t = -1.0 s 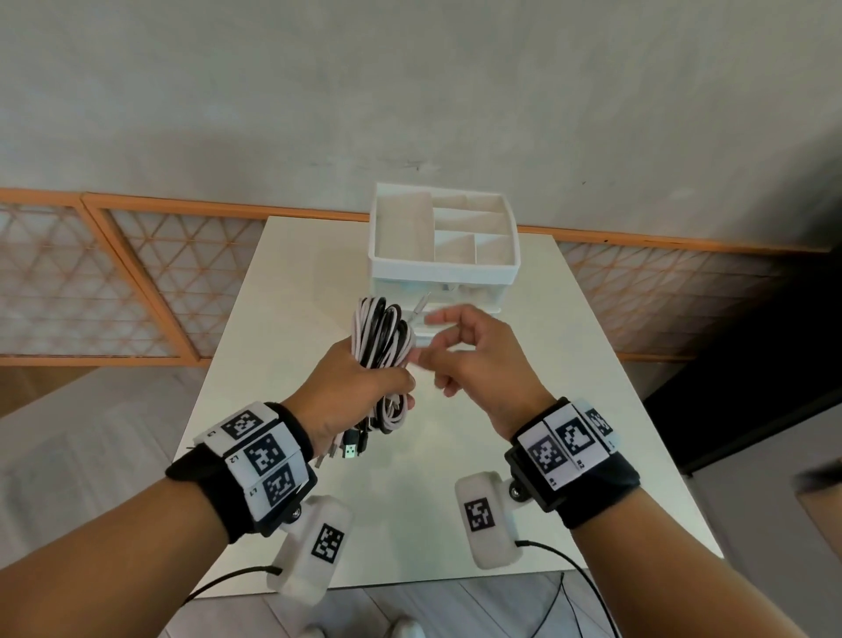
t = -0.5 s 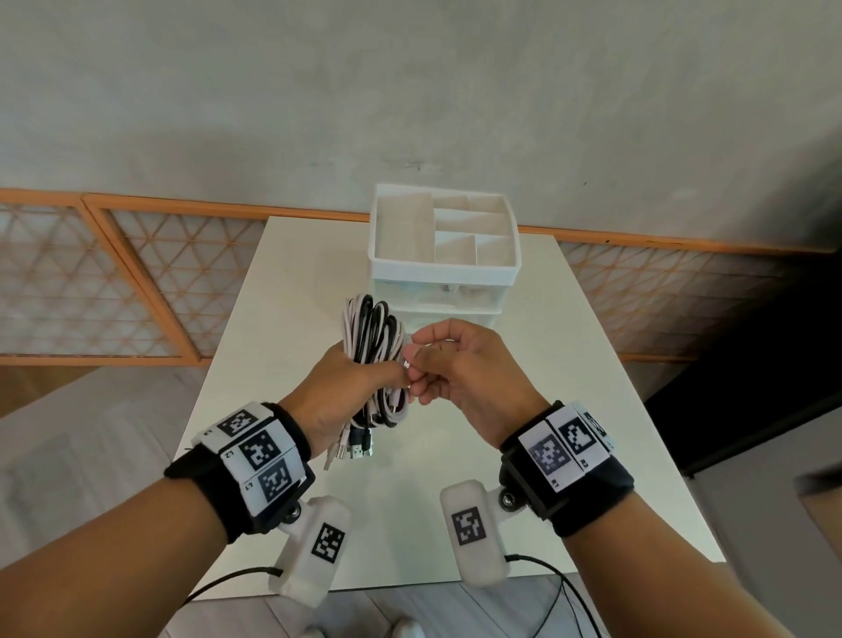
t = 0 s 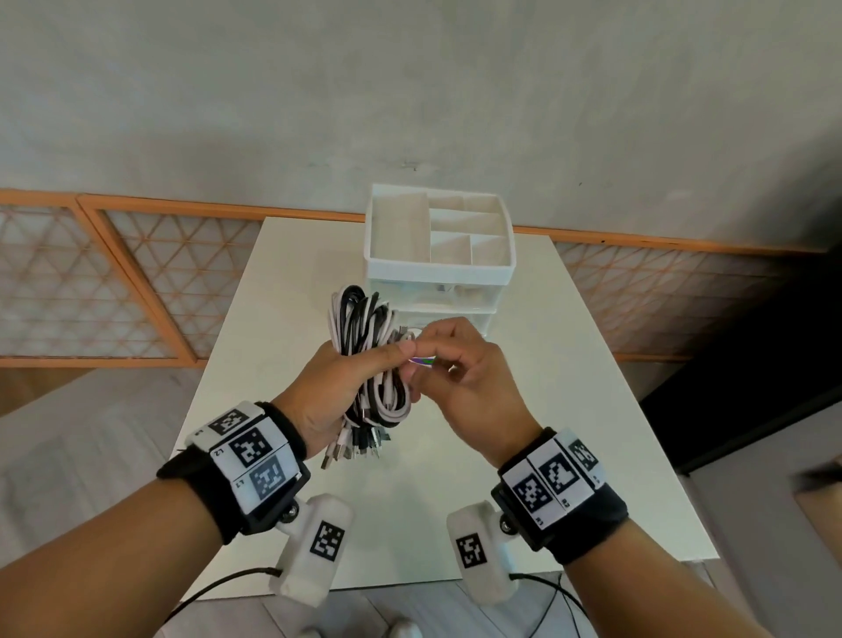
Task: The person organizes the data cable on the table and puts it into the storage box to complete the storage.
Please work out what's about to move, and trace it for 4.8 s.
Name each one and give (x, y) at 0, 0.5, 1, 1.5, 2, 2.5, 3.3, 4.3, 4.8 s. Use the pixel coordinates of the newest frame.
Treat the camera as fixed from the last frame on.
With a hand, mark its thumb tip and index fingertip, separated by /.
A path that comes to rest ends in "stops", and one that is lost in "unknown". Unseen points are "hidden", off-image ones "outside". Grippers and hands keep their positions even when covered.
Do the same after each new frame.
bundle of black and white data cables: (367, 362) (364, 360) (379, 359) (370, 357) (346, 361) (350, 343) (397, 325) (480, 335) (484, 325)
clear plastic drawer: hidden hidden hidden hidden hidden (455, 344) (455, 344) (441, 340) (433, 365)
left hand: (412, 348)/(419, 354) (412, 344)/(409, 353) (423, 354)/(426, 347) (417, 351)/(412, 363) (388, 366)/(397, 354) (383, 361)/(393, 354) (413, 330)/(396, 308) (438, 334)/(436, 331) (463, 384)/(459, 383)
right hand: (404, 366)/(399, 351) (433, 339)/(419, 359) (419, 341)/(407, 343) (403, 375)/(401, 379) (405, 345)/(410, 312) (329, 392)/(353, 307) (384, 351)/(400, 297) (474, 361)/(483, 318) (476, 355)/(484, 305)

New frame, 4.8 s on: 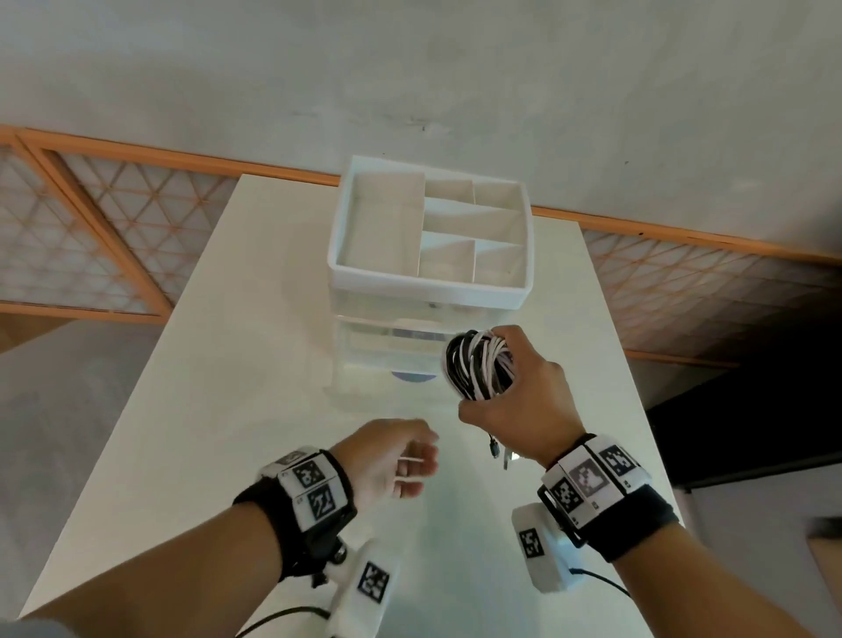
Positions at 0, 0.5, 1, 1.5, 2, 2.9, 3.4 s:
bundle of black and white data cables: (479, 368) (389, 350) (385, 372) (422, 365) (418, 349) (413, 345) (395, 333)
clear plastic drawer: (410, 405) (392, 398) (401, 394) (401, 394) (406, 370) (408, 361) (406, 353)
left hand: (443, 442)/(438, 441) (363, 454)/(371, 404) (378, 388)/(400, 375) (389, 375)/(392, 379) (397, 368)/(403, 343) (406, 375)/(401, 336) (398, 368)/(394, 341)
right hand: (463, 409)/(483, 340) (399, 391)/(388, 316) (398, 412)/(385, 350) (423, 450)/(408, 399) (401, 386)/(400, 375) (412, 375)/(426, 342) (418, 355)/(418, 356)

